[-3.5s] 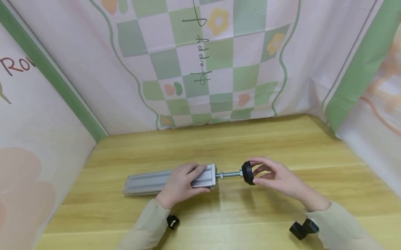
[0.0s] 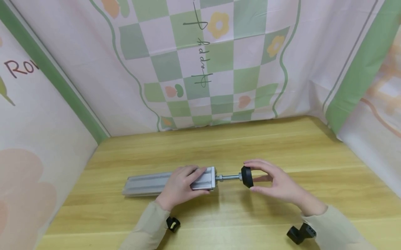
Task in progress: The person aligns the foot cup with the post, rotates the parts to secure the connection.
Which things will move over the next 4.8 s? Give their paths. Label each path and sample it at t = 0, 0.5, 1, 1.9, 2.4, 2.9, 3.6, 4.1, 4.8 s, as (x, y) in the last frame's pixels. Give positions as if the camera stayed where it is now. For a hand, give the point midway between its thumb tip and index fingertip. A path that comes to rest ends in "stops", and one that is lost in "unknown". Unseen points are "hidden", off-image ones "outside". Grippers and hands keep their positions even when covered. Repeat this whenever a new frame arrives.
right hand: (255, 176) (254, 176) (255, 170) (259, 169) (257, 178) (257, 175) (255, 171) (254, 172) (253, 179)

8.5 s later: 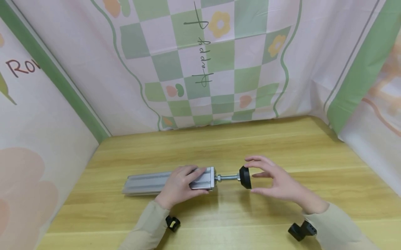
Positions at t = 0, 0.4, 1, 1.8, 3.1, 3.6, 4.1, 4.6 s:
right hand: (255, 178) (255, 180) (254, 174) (253, 170) (253, 176) (254, 169) (253, 168) (251, 178)

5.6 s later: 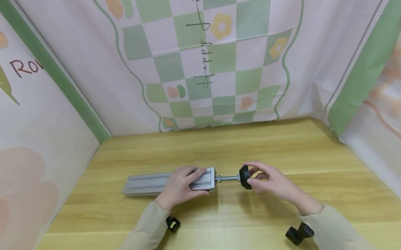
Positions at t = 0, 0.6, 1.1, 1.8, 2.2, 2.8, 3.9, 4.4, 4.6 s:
right hand: (254, 172) (254, 168) (254, 177) (253, 179) (254, 173) (254, 171) (253, 180) (251, 179) (252, 175)

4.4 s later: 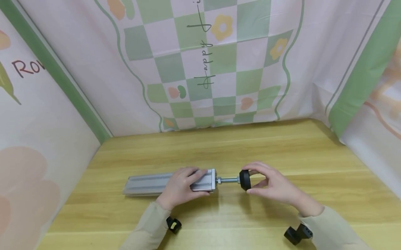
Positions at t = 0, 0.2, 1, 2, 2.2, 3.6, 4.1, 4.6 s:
right hand: (252, 180) (252, 176) (253, 172) (253, 179) (253, 180) (254, 170) (254, 181) (255, 175)

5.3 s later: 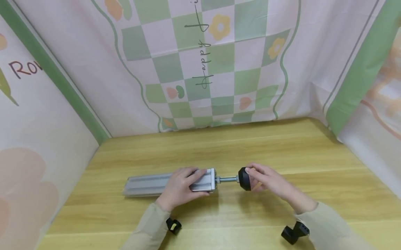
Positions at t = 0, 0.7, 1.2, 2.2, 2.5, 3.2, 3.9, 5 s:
right hand: (253, 170) (254, 181) (252, 178) (253, 169) (252, 177) (253, 176) (252, 173) (251, 172)

